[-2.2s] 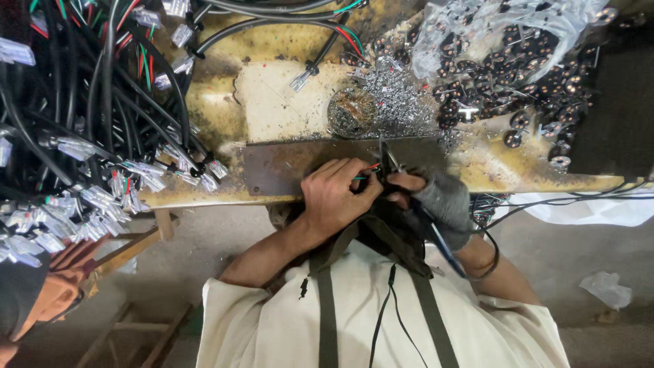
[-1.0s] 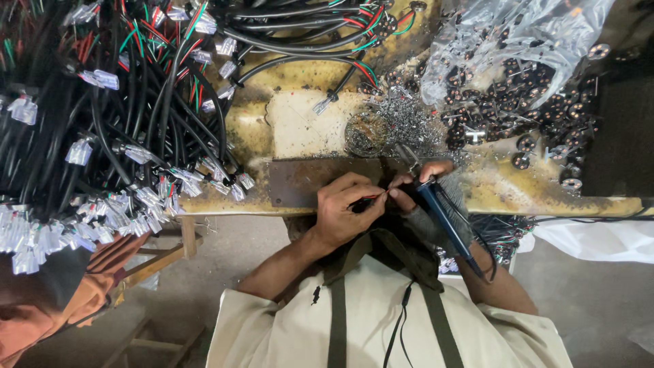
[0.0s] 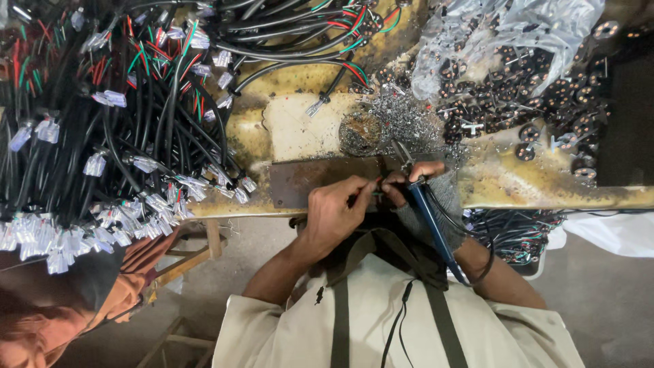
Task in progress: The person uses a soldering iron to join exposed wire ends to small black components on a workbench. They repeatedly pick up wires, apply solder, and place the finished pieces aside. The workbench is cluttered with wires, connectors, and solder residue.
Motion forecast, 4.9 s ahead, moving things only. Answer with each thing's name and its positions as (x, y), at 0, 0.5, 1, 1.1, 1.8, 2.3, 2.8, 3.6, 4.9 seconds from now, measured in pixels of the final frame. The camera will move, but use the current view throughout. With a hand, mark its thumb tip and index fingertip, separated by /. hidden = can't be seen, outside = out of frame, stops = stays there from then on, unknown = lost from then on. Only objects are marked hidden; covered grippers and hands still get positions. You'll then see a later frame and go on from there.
blue soldering iron: (427, 211) (431, 208) (415, 206) (416, 207) (438, 224) (454, 240) (453, 249) (453, 247) (436, 216)
black cable with colored wires: (353, 200) (344, 152) (352, 205) (353, 207) (363, 198) (365, 198) (366, 198) (365, 197) (360, 196)
left hand: (371, 184)/(367, 183) (357, 135)/(350, 140) (369, 188)/(366, 188) (371, 189)/(371, 187) (379, 188)/(368, 190) (380, 189)/(370, 190) (380, 189)/(368, 189) stops
right hand: (389, 183)/(413, 177) (393, 186)/(421, 173) (384, 199)/(401, 182) (393, 198)/(400, 183) (406, 196)/(420, 185) (425, 210)/(436, 209) (429, 213)/(437, 218) (422, 221)/(415, 232) (435, 189)/(423, 170)

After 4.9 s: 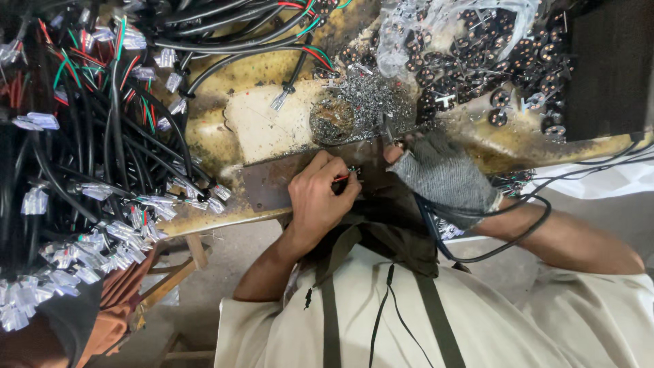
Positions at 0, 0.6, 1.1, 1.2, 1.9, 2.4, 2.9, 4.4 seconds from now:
blue soldering iron: (417, 194) (414, 182) (396, 185) (395, 186) (394, 190) (397, 194) (436, 178) (421, 180)
black cable with colored wires: (338, 186) (340, 187) (335, 187) (331, 190) (257, 58) stops
black cable with colored wires: hidden hidden hidden hidden (120, 130) (35, 172) (341, 200) (333, 188)
left hand: (353, 173)/(341, 178) (355, 173)/(344, 180) (352, 178)/(341, 180) (350, 175)/(327, 166) (126, 155)/(112, 154) (41, 175)/(80, 173) (326, 214)/(320, 223) (349, 171)/(345, 166)
right hand: (412, 167)/(399, 150) (374, 172)/(390, 147) (361, 172)/(379, 153) (360, 172)/(379, 155) (354, 177)/(379, 158) (358, 184)/(365, 166) (387, 154)/(413, 137) (372, 169)/(379, 164)

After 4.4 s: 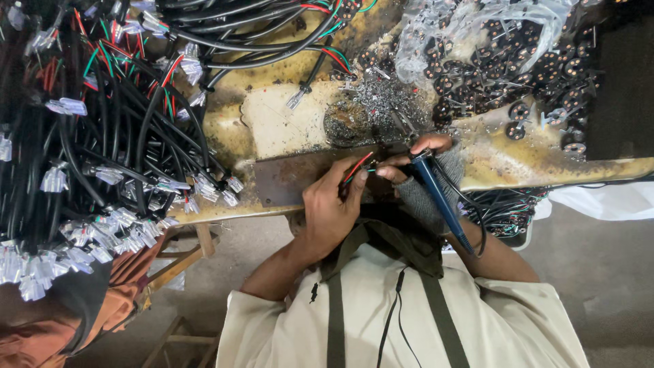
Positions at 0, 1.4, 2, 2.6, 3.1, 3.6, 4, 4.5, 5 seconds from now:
blue soldering iron: (433, 186) (431, 194) (419, 194) (415, 193) (448, 217) (430, 230) (435, 226) (435, 227) (429, 230)
black cable with colored wires: (344, 188) (341, 195) (327, 154) (342, 192) (346, 192) (348, 188) (346, 189) (347, 188) (351, 185)
left hand: (361, 172)/(358, 167) (365, 183)/(359, 176) (338, 134)/(332, 132) (363, 176)/(359, 171) (366, 177)/(361, 172) (365, 175)/(360, 170) (364, 176)/(357, 173) stops
right hand: (384, 172)/(392, 167) (387, 170)/(421, 159) (389, 184)/(400, 165) (380, 183)/(399, 161) (415, 193)/(428, 183) (403, 184)/(405, 187) (400, 197)/(416, 195) (390, 196)/(398, 194) (406, 201)/(411, 202)

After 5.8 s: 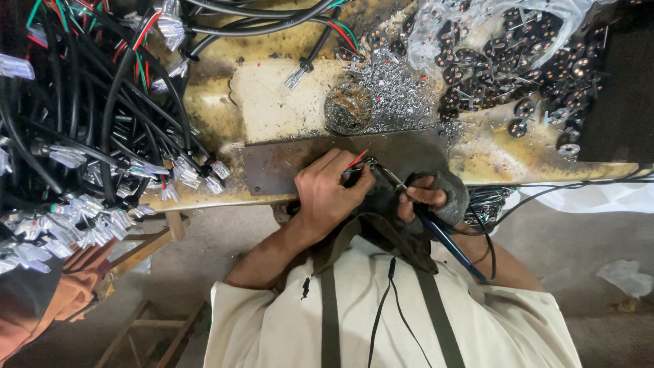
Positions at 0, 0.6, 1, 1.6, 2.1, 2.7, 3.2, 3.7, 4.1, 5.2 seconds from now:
blue soldering iron: (429, 222) (424, 224) (419, 212) (418, 181) (416, 184) (430, 181) (424, 185) (407, 193) (407, 191) (422, 227)
black cable with colored wires: (347, 176) (350, 175) (349, 175) (350, 176) (346, 179) (342, 186) (322, 134) (329, 181) (341, 189) (348, 180)
left hand: (365, 165)/(354, 168) (366, 164)/(353, 169) (365, 164)/(352, 168) (363, 171)/(350, 167) (362, 169)/(354, 159) (360, 172)/(360, 162) (335, 113)/(326, 122) (350, 163)/(345, 165) (369, 183)/(370, 180) (364, 172)/(352, 173)
right hand: (402, 191)/(406, 198) (410, 192)/(420, 188) (406, 203)/(398, 193) (369, 171)/(375, 154) (368, 165)/(390, 153) (374, 156)/(411, 139) (378, 161)/(408, 146) (367, 177)/(382, 168) (377, 160)/(385, 165) (407, 189)/(413, 189)

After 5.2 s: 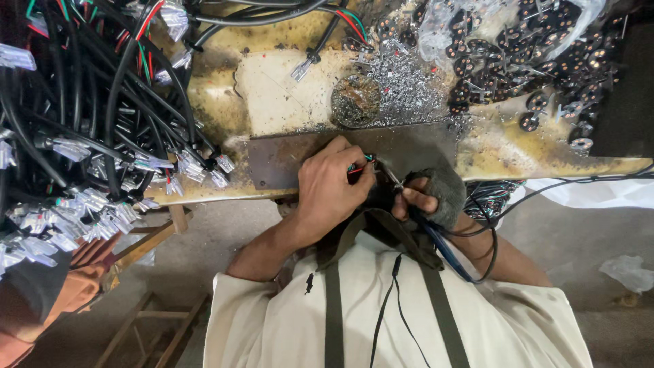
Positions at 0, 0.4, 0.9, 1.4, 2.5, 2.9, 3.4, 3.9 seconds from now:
blue soldering iron: (427, 223) (431, 221) (446, 217) (436, 224) (459, 96) (437, 169) (421, 189) (448, 165)
right hand: (413, 184)/(419, 185) (409, 198)/(418, 197) (418, 182)/(423, 185) (404, 187)/(405, 193) (481, 40)/(471, 26) (424, 143)/(428, 148) (425, 155)/(415, 137) (409, 135)/(443, 110)

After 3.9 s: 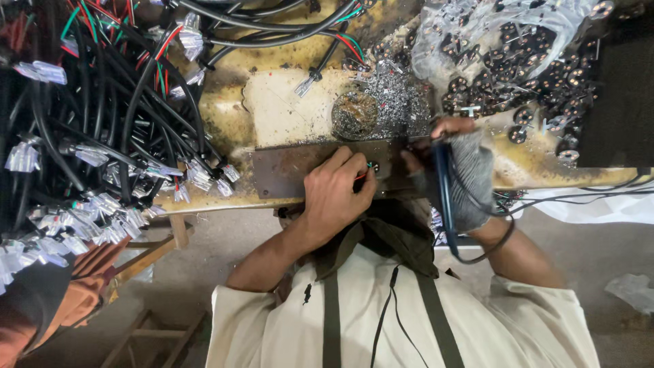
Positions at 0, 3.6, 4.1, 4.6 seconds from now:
blue soldering iron: (442, 176) (412, 187) (411, 186) (427, 193)
right hand: (405, 148)/(436, 124) (380, 160)/(407, 153) (378, 163)/(402, 154) (395, 170)/(409, 155)

